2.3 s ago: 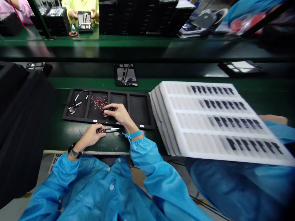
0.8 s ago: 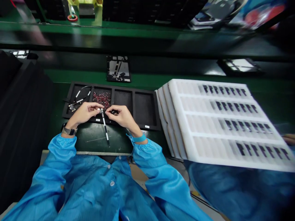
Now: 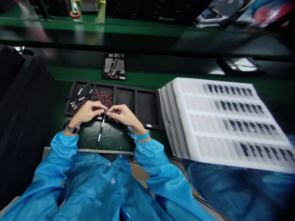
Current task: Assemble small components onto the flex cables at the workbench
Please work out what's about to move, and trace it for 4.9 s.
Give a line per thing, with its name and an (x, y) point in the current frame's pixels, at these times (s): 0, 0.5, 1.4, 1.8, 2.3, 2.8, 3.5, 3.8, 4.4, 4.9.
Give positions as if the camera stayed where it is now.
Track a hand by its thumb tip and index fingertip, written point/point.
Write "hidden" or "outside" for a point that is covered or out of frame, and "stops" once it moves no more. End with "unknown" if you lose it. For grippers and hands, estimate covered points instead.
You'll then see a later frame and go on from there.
black flex cable with white labels: (102, 126) (101, 128) (104, 127) (105, 124) (96, 99) (84, 88) (96, 96) (98, 96) (101, 98) (101, 98)
left hand: (105, 111)/(108, 112) (106, 115)/(109, 114) (106, 113)/(106, 111) (104, 110)/(103, 107) (85, 96)/(83, 91) (78, 92)/(76, 87) (100, 102)/(93, 100) (102, 103)/(95, 101) (104, 106)/(98, 103) (105, 107)/(97, 103)
right hand: (105, 114)/(108, 117) (106, 118)/(109, 120) (104, 114)/(109, 113) (105, 105)/(108, 108) (110, 105)/(106, 103) (104, 101)/(104, 102) (101, 105)/(101, 106) (102, 106)/(102, 108) (102, 109)/(104, 111) (102, 108)/(103, 110)

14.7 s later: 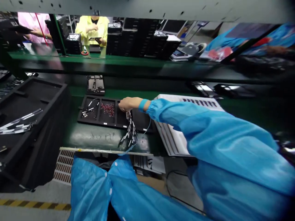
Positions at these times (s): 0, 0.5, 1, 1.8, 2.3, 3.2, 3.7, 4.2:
small bunch of flex cables: hidden hidden hidden (125, 121) (128, 114) (94, 134) (85, 151) (97, 133)
right hand: (127, 110)/(125, 112) (133, 106)/(135, 108) (139, 121)/(138, 123) (140, 118)/(138, 120) (143, 117)/(142, 120) (126, 110)/(125, 110) (128, 109)/(129, 109) (126, 109)/(127, 111)

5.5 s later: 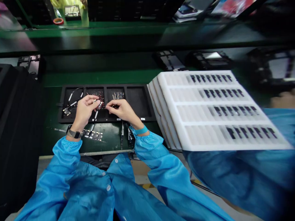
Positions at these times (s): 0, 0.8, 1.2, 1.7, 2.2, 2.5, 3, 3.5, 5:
black flex cable with white labels: (96, 115) (97, 120) (97, 121) (96, 122) (96, 122) (93, 120) (65, 86) (64, 88) (79, 93)
left hand: (102, 101)/(98, 99) (105, 105)/(102, 103) (107, 107)/(103, 105) (107, 108)/(103, 106) (108, 107)/(102, 107) (96, 104)/(92, 103) (59, 92)/(57, 89) (62, 92)/(60, 91) (85, 98)/(80, 97)
right hand: (106, 107)/(106, 110) (104, 110)/(105, 114) (104, 113)/(106, 116) (103, 112)/(105, 115) (103, 111)/(105, 112) (107, 105)/(107, 102) (96, 96)/(96, 95) (95, 97)/(94, 96) (87, 99)/(89, 101)

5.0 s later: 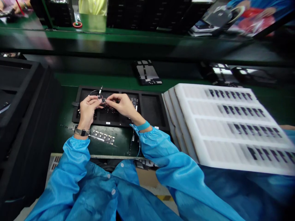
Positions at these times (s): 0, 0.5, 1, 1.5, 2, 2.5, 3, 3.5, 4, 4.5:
black flex cable with white labels: (100, 94) (104, 96) (108, 98) (112, 96) (137, 66) (133, 69) (123, 74) stops
curved black flex cable with white labels: (91, 93) (91, 93) (91, 93) (91, 93) (91, 93) (91, 93) (91, 93) (89, 95) stops
left hand: (103, 99)/(97, 98) (108, 103)/(101, 101) (110, 104)/(103, 102) (110, 103)/(105, 100) (130, 59)/(133, 60) (137, 81)/(139, 83) (83, 113)/(82, 105) (84, 100)/(83, 100) (81, 107)/(79, 99) (80, 105)/(79, 106)
right hand: (105, 101)/(106, 103) (109, 105)/(109, 106) (110, 107)/(110, 107) (118, 104)/(116, 102) (153, 95)/(150, 95) (152, 96)/(151, 97) (144, 100)/(145, 102) (143, 101)/(144, 103) (135, 102)/(134, 104) (91, 112)/(85, 109)

